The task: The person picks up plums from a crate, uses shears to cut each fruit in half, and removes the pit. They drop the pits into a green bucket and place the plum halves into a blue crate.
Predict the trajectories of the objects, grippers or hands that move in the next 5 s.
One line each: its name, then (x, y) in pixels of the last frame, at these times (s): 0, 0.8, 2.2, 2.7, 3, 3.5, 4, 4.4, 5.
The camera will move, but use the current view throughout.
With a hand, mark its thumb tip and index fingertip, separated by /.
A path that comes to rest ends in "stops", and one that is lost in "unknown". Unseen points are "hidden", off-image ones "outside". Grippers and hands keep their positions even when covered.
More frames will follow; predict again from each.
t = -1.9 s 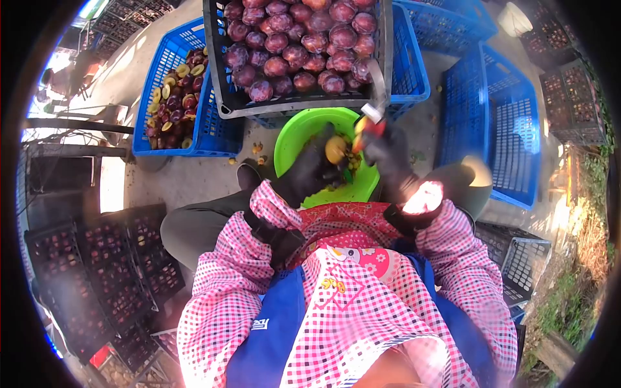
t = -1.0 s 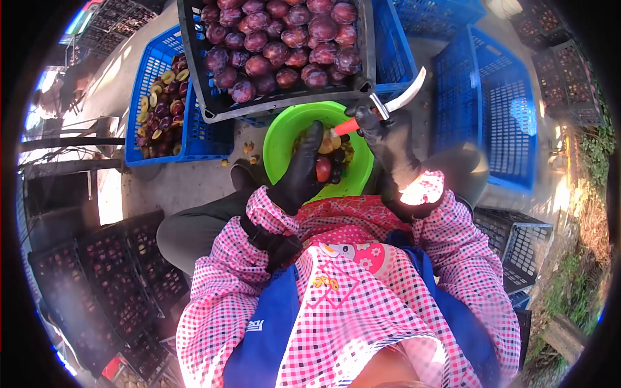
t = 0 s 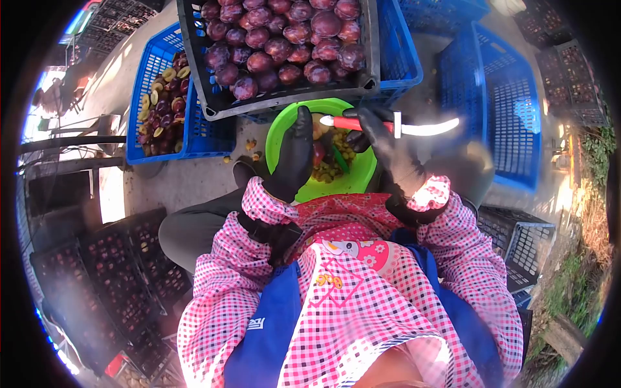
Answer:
red-handled curved knife: (396, 126) (390, 121) (355, 125) (381, 114) (331, 140) (354, 111) (334, 103) (326, 111) (339, 123)
purple plum: (318, 142) (319, 147) (318, 148) (304, 141) (161, 81) hidden hidden hidden hidden
purple plum: (244, 88) (244, 88) (244, 88) (244, 88) (244, 88) (258, 80) (307, 113) (314, 120) (304, 111)
left hand: (302, 112)/(328, 128) (304, 114)/(328, 131) (308, 116)/(330, 137) (295, 114)/(317, 126) (182, 72)/(159, 74) (247, 74)/(265, 64) (283, 104)/(309, 102) (291, 108)/(317, 108) (285, 104)/(304, 90)
right hand: (358, 116)/(349, 117) (354, 119)/(342, 130) (338, 130)/(332, 121) (358, 120)/(351, 121) (318, 168)/(332, 144) (351, 132)/(352, 115) (343, 121)/(346, 111) (333, 128)/(340, 120) (345, 130)/(334, 145)

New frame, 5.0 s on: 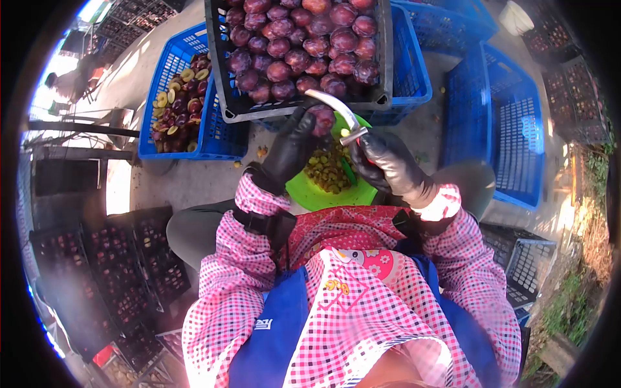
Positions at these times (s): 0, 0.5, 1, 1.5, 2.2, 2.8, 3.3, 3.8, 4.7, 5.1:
red-handled curved knife: (354, 133) (343, 140) (341, 138) (343, 141) (349, 137) (349, 129) (353, 128) (358, 141) (400, 120) (388, 132)
purple plum: (321, 120) (322, 120) (329, 125) (329, 125) (319, 117) (342, 144) (350, 143) (341, 166) stops
left hand: (305, 113)/(322, 101) (326, 127)/(328, 118) (336, 128)/(337, 117) (320, 130)/(325, 112) (329, 124)/(319, 103) (330, 138)/(339, 139) (328, 134)/(344, 136) (336, 146)/(350, 170) (331, 131)/(355, 142) (333, 134)/(351, 144)
right hand: (359, 140)/(348, 153) (342, 153)/(349, 144) (340, 152)/(347, 145) (340, 155)/(345, 142) (342, 152)/(346, 141) (335, 154)/(353, 130) (335, 151)/(351, 132) (347, 155)/(345, 143) (368, 123)/(373, 124) (357, 136)/(359, 132)

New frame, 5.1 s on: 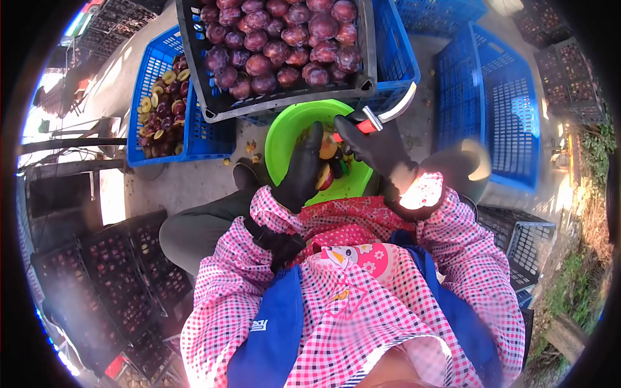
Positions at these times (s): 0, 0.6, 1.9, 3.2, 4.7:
red-handled curved knife: (374, 120) (387, 113) (487, 116) (340, 128) (344, 148)
blue plastic crate: (488, 103) (488, 103) (502, 110) (468, 91) (468, 91)
purple plum: (326, 158) (321, 154) (310, 129) (170, 146) hidden
left hand: (316, 126)/(336, 135) (307, 121)/(330, 138) (295, 98)/(325, 111) (176, 130)/(175, 118) (307, 143)/(330, 137)
right hand: (340, 126)/(343, 122) (358, 112)/(345, 122) (473, 116)/(478, 123) (358, 144)/(355, 132) (349, 159)/(352, 161)

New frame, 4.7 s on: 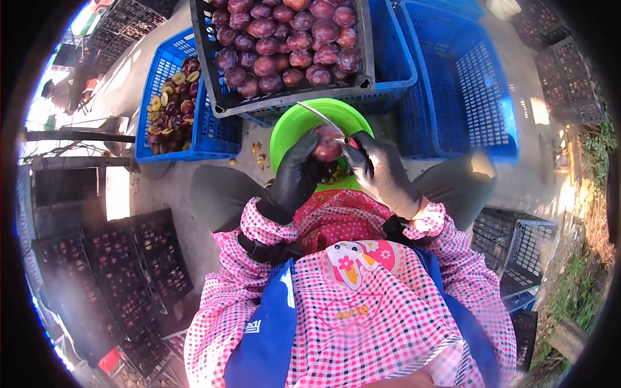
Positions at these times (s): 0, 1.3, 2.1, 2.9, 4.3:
red-handled curved knife: (343, 137) (346, 142) (345, 139) (346, 143) (375, 102)
purple plum: (327, 144) (327, 129) (335, 126) (334, 124) (331, 153)
left hand: (309, 132)/(331, 128) (316, 131)/(323, 115) (328, 130)/(329, 113) (332, 131)/(331, 110) (324, 129)/(350, 155)
right hand: (348, 147)/(351, 150) (348, 156)/(356, 156) (345, 151)/(354, 152) (343, 156)/(348, 146) (385, 111)/(365, 113)

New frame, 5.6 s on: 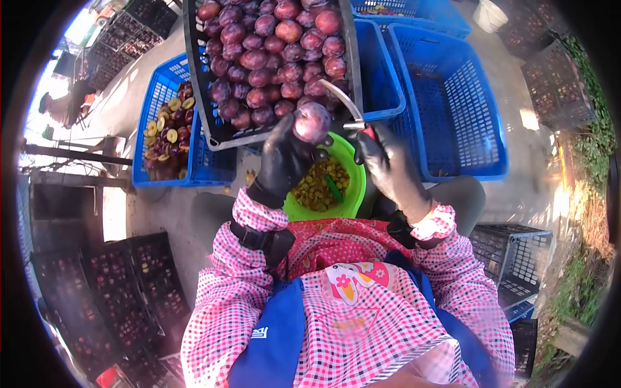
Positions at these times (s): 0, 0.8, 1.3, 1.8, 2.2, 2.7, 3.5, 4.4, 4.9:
red-handled curved knife: (357, 122) (338, 158) (340, 167) (338, 169) (342, 171) (340, 171) (356, 142) (332, 151) (468, 101)
purple plum: (311, 123) (321, 158) (318, 149) (323, 153) (328, 152) (325, 149) (340, 161) (319, 181) (448, 111)
left hand: (291, 122)/(316, 116) (317, 155)/(328, 145) (310, 159)/(310, 133) (312, 158)/(314, 136) (332, 161)/(324, 135) (318, 154)/(324, 134) (325, 169)/(329, 150) (322, 183)/(322, 156) (192, 110)/(181, 104)
right hand: (361, 136)/(359, 136) (338, 173)/(348, 170) (341, 183)/(349, 178) (336, 181)/(346, 179) (337, 182)/(346, 177) (338, 185)/(344, 174) (326, 175)/(350, 146) (326, 177)/(329, 157) (440, 107)/(456, 98)

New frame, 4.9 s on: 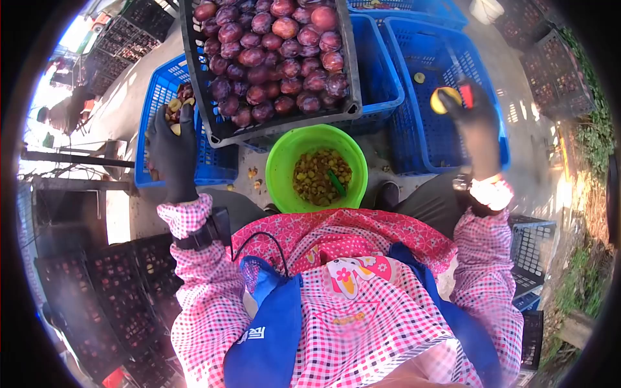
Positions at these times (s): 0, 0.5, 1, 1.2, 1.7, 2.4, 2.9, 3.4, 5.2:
red-handled curved knife: (465, 89) (424, 96) (360, 129) (346, 145) (342, 149) (356, 137) (337, 166) (336, 166) (371, 123)
purple plum: (337, 84) (332, 79) (325, 144) (327, 152) (330, 153) (330, 154) (317, 148) (326, 153) (319, 162)
left hand: (192, 108)/(181, 103) (344, 91)/(340, 77) (301, 137)/(324, 128) (306, 147)/(326, 136) (332, 151)/(336, 144) (317, 149)/(329, 138) (311, 152)/(315, 134) (314, 150)/(329, 144) (296, 151)/(326, 150)
right hand: (437, 96)/(453, 86) (415, 100)/(417, 100) (368, 143)/(364, 139) (351, 158)/(355, 156) (345, 167)/(352, 161) (352, 155)/(352, 153) (335, 179)/(347, 178) (335, 177)/(340, 171) (379, 135)/(361, 135)

